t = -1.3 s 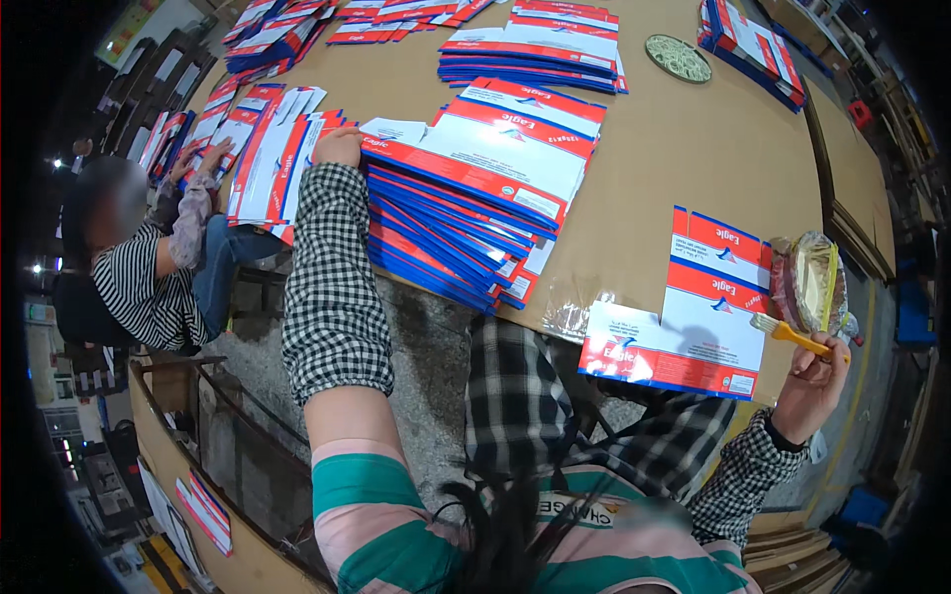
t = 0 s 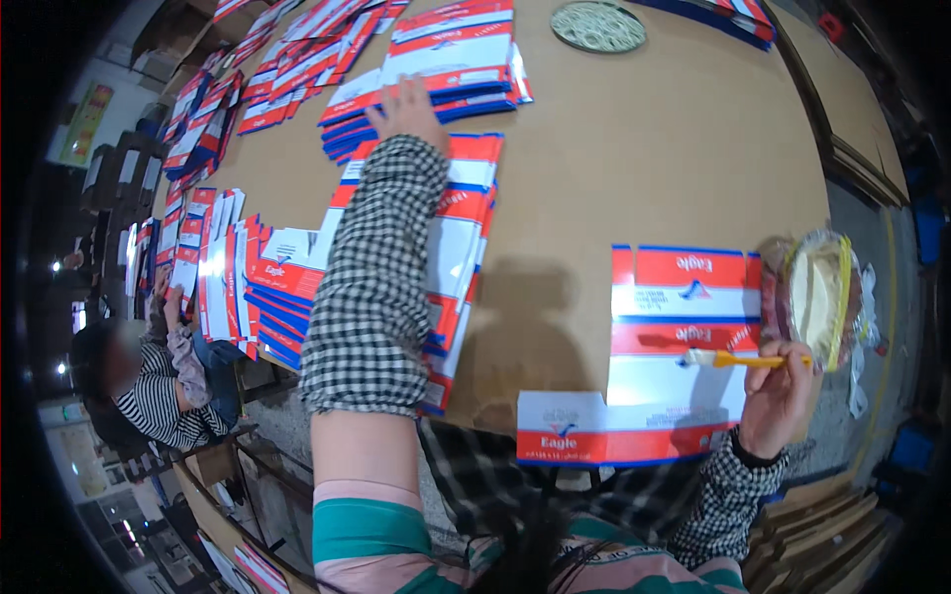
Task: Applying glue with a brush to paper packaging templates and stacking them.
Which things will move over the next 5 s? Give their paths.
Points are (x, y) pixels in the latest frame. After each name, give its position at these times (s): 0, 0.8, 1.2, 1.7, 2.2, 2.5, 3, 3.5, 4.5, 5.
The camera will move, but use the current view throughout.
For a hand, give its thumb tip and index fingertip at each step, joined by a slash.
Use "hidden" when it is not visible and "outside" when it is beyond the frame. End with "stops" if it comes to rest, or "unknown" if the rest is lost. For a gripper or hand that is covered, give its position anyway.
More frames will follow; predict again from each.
yellow-handled glue brush: (746, 361) (796, 440) (784, 462) (759, 458) (782, 405) (678, 378) (625, 356) (619, 357) (624, 367) (624, 366)
red, white and blue Eagle packaging template: (443, 53) (630, 324) (657, 366) (654, 346) (649, 335) (639, 320) (634, 328) stops
left hand: (432, 126)/(415, 75) (657, 366)/(671, 337) (549, 379)/(553, 330) (522, 383)/(533, 314) (549, 374)/(533, 349) (539, 349)/(531, 353) (541, 380)/(532, 369) stops
right hand: (802, 354)/(788, 347) (843, 454)/(837, 443) (830, 479)/(824, 469) (815, 467)/(804, 460) (832, 419)/(822, 406) (728, 370)/(716, 363) (668, 334)/(655, 334) (657, 334)/(645, 334) (662, 342)/(650, 345) (660, 348)/(649, 349)

